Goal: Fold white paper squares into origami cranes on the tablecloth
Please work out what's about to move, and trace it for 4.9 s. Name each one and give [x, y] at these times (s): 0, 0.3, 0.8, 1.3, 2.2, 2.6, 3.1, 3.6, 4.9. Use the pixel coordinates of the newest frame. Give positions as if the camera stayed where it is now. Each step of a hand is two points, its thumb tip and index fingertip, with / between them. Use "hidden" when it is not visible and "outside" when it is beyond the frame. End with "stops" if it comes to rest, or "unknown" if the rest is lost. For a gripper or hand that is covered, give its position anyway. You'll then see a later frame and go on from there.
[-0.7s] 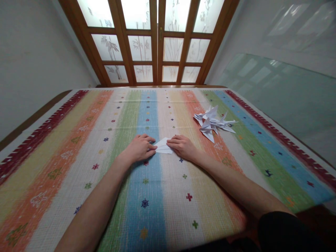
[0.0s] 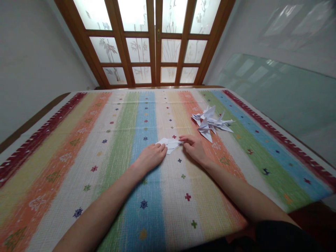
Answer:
white origami paper: [169, 145] [170, 144] [164, 142] [161, 147] [162, 150] [163, 149] [163, 146] [164, 146] [163, 137]
left hand: [163, 153]/[165, 152] [163, 149]/[163, 150] [157, 141]/[159, 143] [157, 143]/[153, 142] [159, 150]/[155, 152] [165, 161]/[164, 144] [160, 153]/[163, 146] [156, 152]/[164, 147] [162, 139]/[157, 136]
right hand: [184, 144]/[178, 143] [185, 144]/[180, 135] [185, 142]/[190, 128] [165, 157]/[160, 151] [164, 147]/[161, 148] [170, 151]/[163, 147] [166, 150]/[168, 153] [167, 147]/[169, 145] [166, 138]/[171, 127]

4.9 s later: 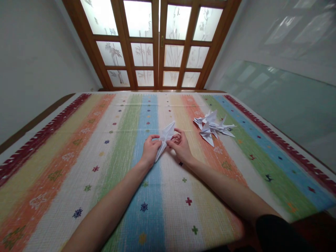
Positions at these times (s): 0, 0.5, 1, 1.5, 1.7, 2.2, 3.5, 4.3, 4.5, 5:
white origami paper: [165, 139] [168, 144] [168, 145] stops
left hand: [164, 141]/[159, 138] [166, 144]/[164, 135] [165, 145]/[163, 143] [165, 145]/[159, 142] [164, 144]/[162, 143] [164, 147]/[165, 141] [167, 147]/[163, 139] [166, 144]/[162, 142] [169, 147]/[167, 143] [166, 145]/[161, 142]
right hand: [168, 140]/[173, 130] [170, 142]/[172, 134] [172, 144]/[170, 143] [170, 144]/[175, 138] [171, 143]/[174, 142] [173, 146]/[173, 140] [172, 147]/[170, 145] [170, 146]/[171, 141] [169, 146]/[172, 144] [173, 147]/[169, 146]

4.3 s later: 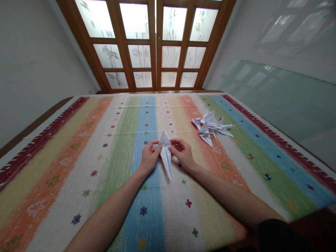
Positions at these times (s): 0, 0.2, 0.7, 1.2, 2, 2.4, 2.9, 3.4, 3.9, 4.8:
left hand: [164, 146]/[161, 144] [167, 149]/[165, 145] [164, 147]/[160, 144] [162, 146]/[158, 144] [165, 149]/[160, 142] [165, 148]/[159, 145] [165, 147]/[161, 149] [165, 148]/[162, 149] [163, 148]/[162, 149] [169, 154]/[170, 145]

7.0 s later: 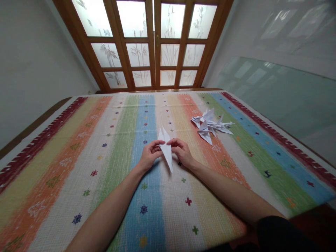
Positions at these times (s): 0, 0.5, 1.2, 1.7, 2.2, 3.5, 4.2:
white origami paper: [166, 148] [166, 148] [165, 149] [164, 149] [162, 147] [164, 141] [165, 142]
left hand: [164, 153]/[164, 144] [166, 151]/[163, 146] [165, 146]/[159, 151] [164, 146]/[157, 145] [160, 145]/[158, 148] [162, 151]/[164, 146] [164, 147]/[159, 146]
right hand: [171, 149]/[169, 145] [168, 149]/[169, 146] [165, 148]/[169, 148] [165, 147]/[165, 140] [164, 151]/[166, 146] [167, 146]/[168, 148] [166, 147]/[170, 140]

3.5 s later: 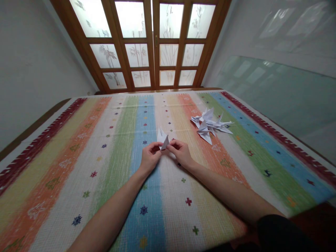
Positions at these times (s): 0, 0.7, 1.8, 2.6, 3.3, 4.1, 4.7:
white origami paper: [163, 141] [165, 142] [164, 145] [163, 150] [160, 147] [164, 142] [167, 141]
left hand: [162, 152]/[164, 146] [164, 147]/[158, 146] [166, 149]/[164, 148] [160, 148]/[162, 158] [162, 150]/[161, 156] [162, 148]/[161, 147] [163, 147]/[164, 144]
right hand: [166, 146]/[168, 148] [166, 147]/[169, 140] [162, 153]/[165, 149] [168, 153]/[166, 155] [169, 147]/[170, 142] [165, 147]/[168, 144] [163, 153]/[169, 149]

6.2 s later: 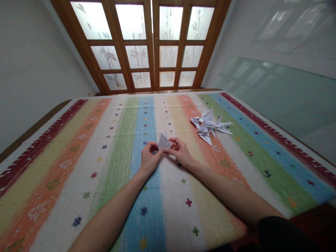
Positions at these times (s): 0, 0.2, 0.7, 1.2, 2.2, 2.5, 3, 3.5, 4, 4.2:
white origami paper: [164, 143] [163, 143] [164, 146] [164, 149] [165, 152] [165, 153] [164, 153] [164, 152] [166, 145] [168, 147]
left hand: [165, 149]/[158, 148] [164, 149]/[159, 142] [162, 148]/[163, 148] [168, 153]/[166, 148] [165, 148]/[163, 152] [163, 149]/[163, 152] [162, 152]/[163, 152] [162, 151]/[161, 148] [156, 144]/[154, 144] [165, 149]/[160, 142]
right hand: [165, 151]/[167, 143] [166, 148]/[166, 145] [167, 147]/[170, 143] [167, 149]/[166, 148] [167, 151]/[168, 152] [166, 152]/[168, 154] [166, 155]/[164, 156] [168, 152]/[167, 152] [173, 141]/[175, 140] [169, 145]/[171, 142]

